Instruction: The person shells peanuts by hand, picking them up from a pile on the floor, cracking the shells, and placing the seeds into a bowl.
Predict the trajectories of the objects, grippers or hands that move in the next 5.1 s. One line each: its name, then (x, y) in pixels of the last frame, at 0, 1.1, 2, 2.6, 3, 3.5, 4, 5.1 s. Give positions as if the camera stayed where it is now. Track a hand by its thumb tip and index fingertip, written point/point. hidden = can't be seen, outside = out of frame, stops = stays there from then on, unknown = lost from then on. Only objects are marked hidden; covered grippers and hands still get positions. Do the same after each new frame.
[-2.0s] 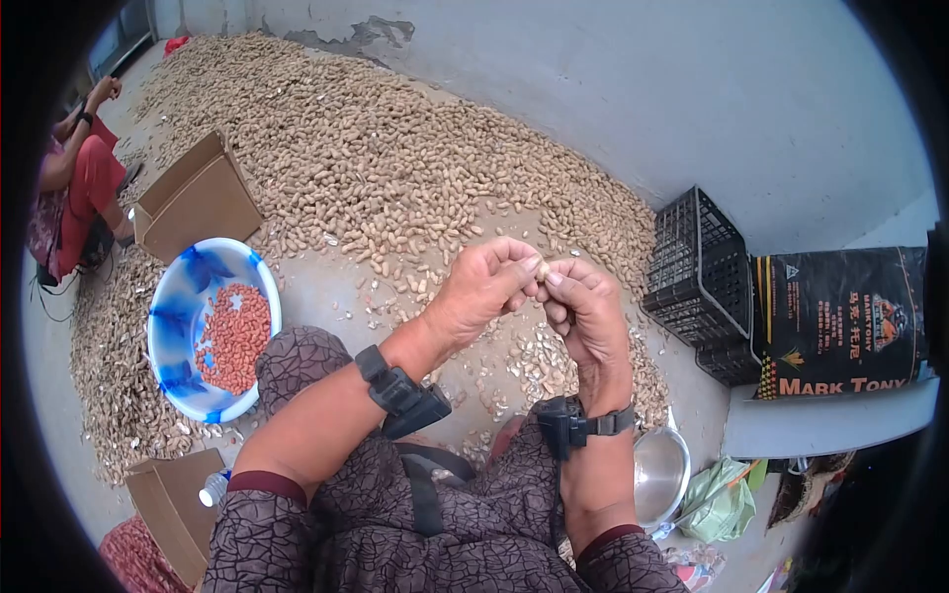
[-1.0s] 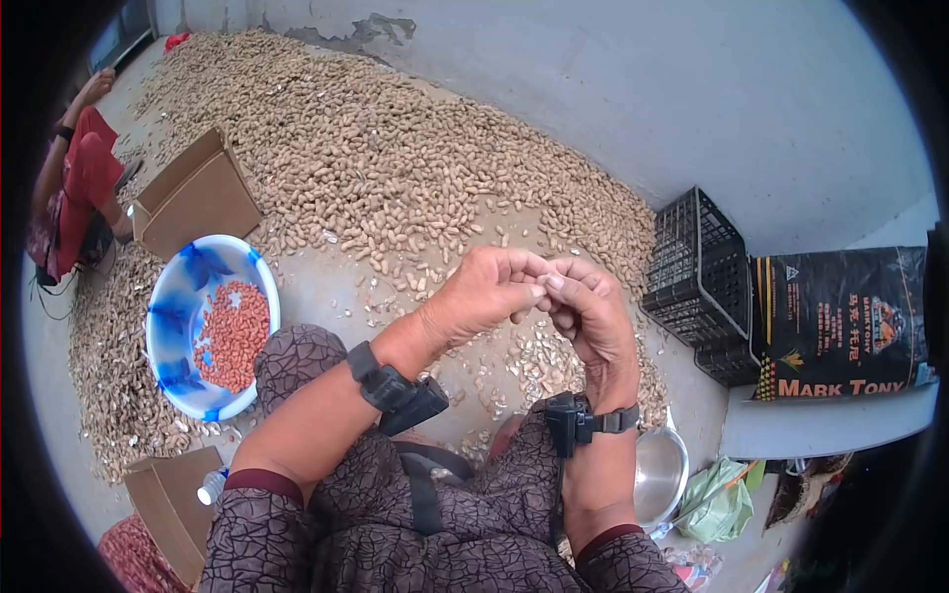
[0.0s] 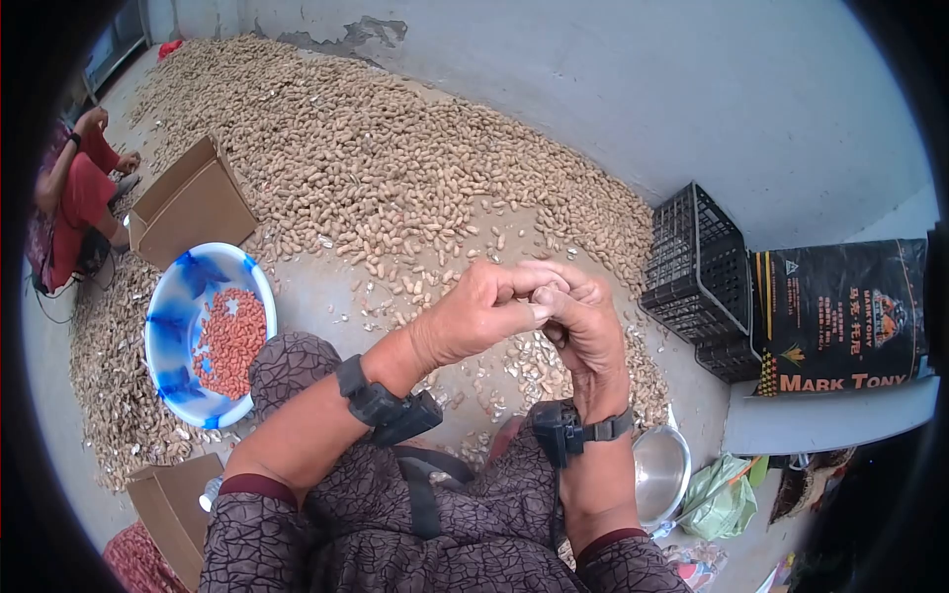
peanut pod: hidden hidden hidden hidden hidden (550, 299) (552, 267) (554, 286)
left hand: (548, 308)/(572, 292) (523, 264)/(536, 260) (520, 261)/(529, 265) (520, 260)/(538, 298) (512, 269)/(528, 285) (550, 306)/(553, 304) (538, 269)/(539, 270) (551, 289)/(567, 291)
right hand: (541, 294)/(526, 266) (540, 270)/(528, 277) (547, 279)/(543, 277) (545, 291)/(547, 289) (599, 263)/(597, 274) (564, 251)/(527, 282) (567, 270)/(558, 268) (566, 281)/(556, 255)

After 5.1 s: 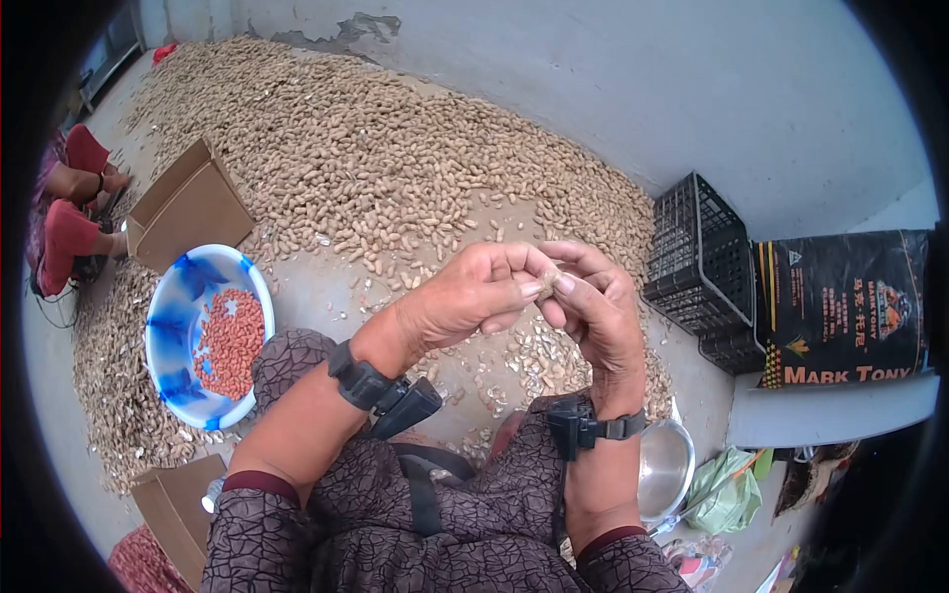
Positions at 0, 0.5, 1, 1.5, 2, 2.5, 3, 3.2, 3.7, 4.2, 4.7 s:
left hand: (544, 283)/(561, 285) (554, 285)/(570, 282) (558, 296)/(568, 304) (552, 279)/(573, 276) (523, 297)/(554, 285) (533, 267)/(558, 266) (525, 265)/(548, 270) (531, 267)/(556, 263) (545, 281)/(560, 280) (562, 305)/(556, 322) (540, 261)/(564, 258)
right hand: (560, 275)/(550, 248) (541, 286)/(523, 257) (544, 278)/(528, 257) (545, 276)/(525, 255) (547, 282)/(529, 257) (543, 268)/(517, 259) (547, 271)/(541, 249) (554, 264)/(540, 242) (539, 285)/(522, 254) (538, 278)/(521, 271) (557, 262)/(521, 258)

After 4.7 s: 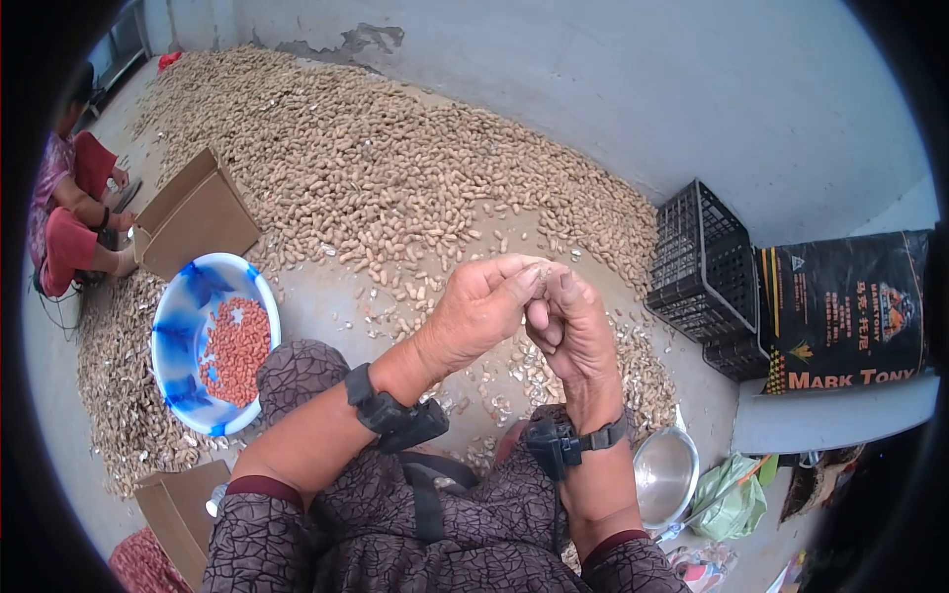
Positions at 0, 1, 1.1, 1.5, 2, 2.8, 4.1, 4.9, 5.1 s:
peanut pod: (540, 277) (542, 291) (541, 299) (542, 305) (540, 306) (528, 278) (519, 270) (529, 275) (528, 277)
left hand: (540, 273)/(564, 269) (530, 287)/(542, 273) (530, 296)/(544, 280) (528, 316)/(546, 295) (537, 315)/(548, 296) (518, 264)/(524, 273) (510, 255)/(521, 273) (521, 274)/(503, 294) (520, 278)/(506, 297)
right hand: (557, 273)/(522, 269) (552, 293)/(543, 295) (548, 298)/(542, 296) (542, 317)/(541, 306) (543, 317)/(536, 302) (533, 277)/(527, 286) (531, 272)/(527, 276) (534, 286)/(530, 284) (536, 284)/(529, 280)

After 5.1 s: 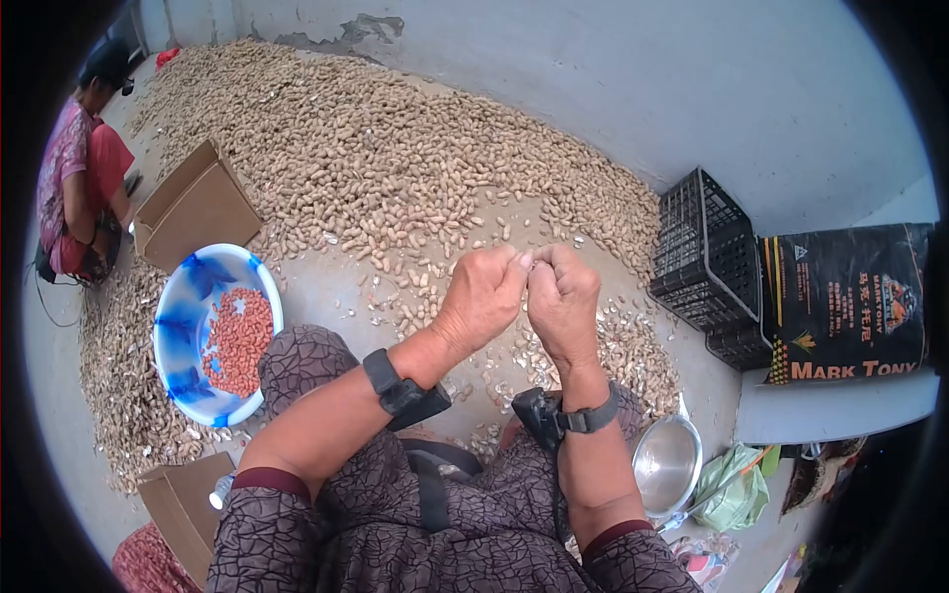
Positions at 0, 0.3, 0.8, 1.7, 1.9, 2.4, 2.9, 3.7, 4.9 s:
peanut pod: (532, 259) (516, 245) (508, 254) (513, 264) (520, 266) (524, 260) (529, 258) (536, 258) (525, 268)
left hand: (525, 260)/(510, 280) (509, 246)/(518, 262) (495, 246)/(504, 259) (510, 231)/(522, 257) (516, 238)/(519, 269) (513, 243)/(523, 262) (508, 245)/(527, 256) (521, 247)/(541, 246) (521, 266)/(537, 257)
right hand: (540, 266)/(534, 263) (529, 250)/(524, 264) (514, 262)/(507, 275) (522, 270)/(520, 266) (532, 271)/(531, 263) (531, 271)/(528, 258) (540, 267)/(537, 261) (544, 263)/(541, 257) (539, 262)/(543, 253)

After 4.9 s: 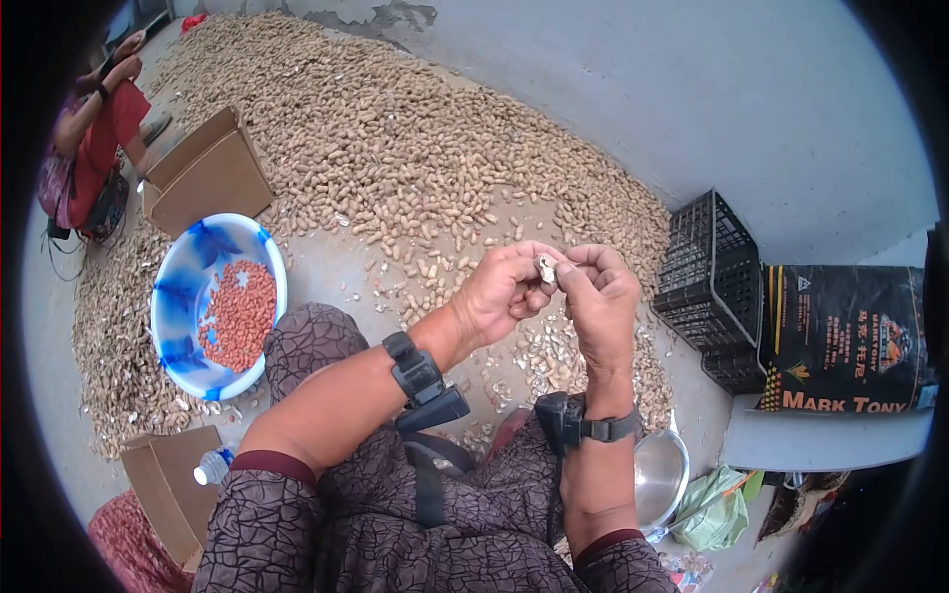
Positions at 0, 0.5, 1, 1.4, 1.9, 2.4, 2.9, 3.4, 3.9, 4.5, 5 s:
peanut pod: (547, 270) (551, 266) (565, 269) (565, 278) (586, 276) hidden hidden hidden hidden hidden hidden
left hand: (542, 267)/(559, 260) (542, 258)/(547, 263) (552, 272)/(560, 267) (558, 279)/(568, 269) (551, 260)/(559, 273) (553, 261)/(565, 275) (567, 317)/(566, 322) (559, 259)/(561, 277) (557, 259)/(562, 270) (570, 272)/(586, 274) (558, 255)/(575, 279)
right hand: (562, 265)/(566, 257) (544, 276)/(552, 256) (572, 269)/(570, 262) (578, 269)/(576, 269) (569, 271)/(568, 271) (617, 243)/(585, 278) (595, 243)/(543, 278) (576, 267)/(567, 259) (570, 269)/(568, 259) (562, 275)/(553, 253) (557, 274)/(549, 258)

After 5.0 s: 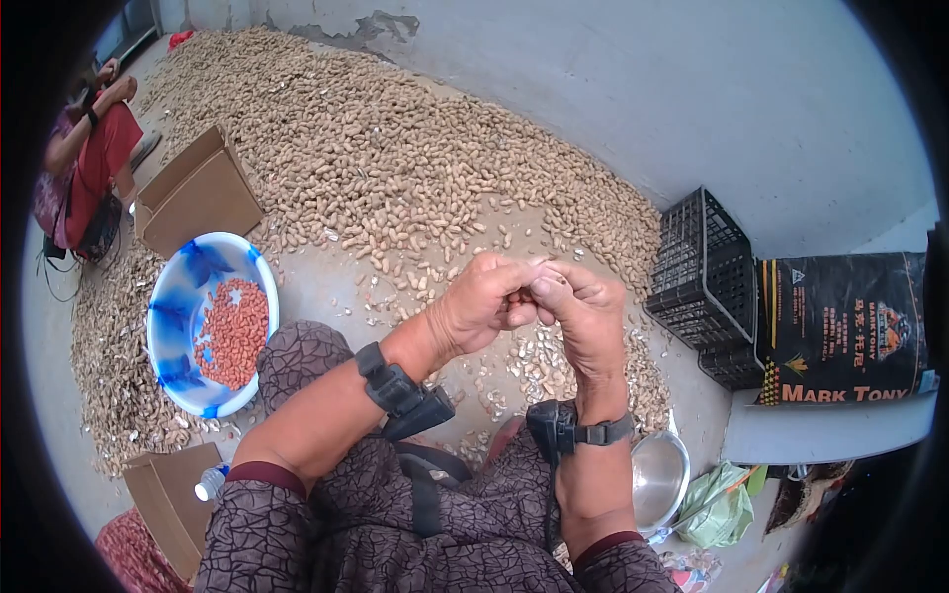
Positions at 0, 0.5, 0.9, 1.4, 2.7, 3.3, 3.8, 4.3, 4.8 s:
left hand: (539, 265)/(557, 287) (540, 264)/(550, 290) (529, 256)/(541, 280) (510, 235)/(527, 270) (337, 202)/(364, 214) (322, 174)/(353, 182) (326, 167)/(354, 176) (371, 129)/(386, 134) (353, 113)/(378, 120)
right hand: (538, 283)/(530, 267) (543, 277)/(542, 266) (544, 278)/(541, 265) (538, 277)/(538, 264) (462, 351)/(470, 341) (444, 358)/(449, 351) (434, 381)/(439, 372) (425, 380)/(432, 372) (435, 382)/(441, 381)

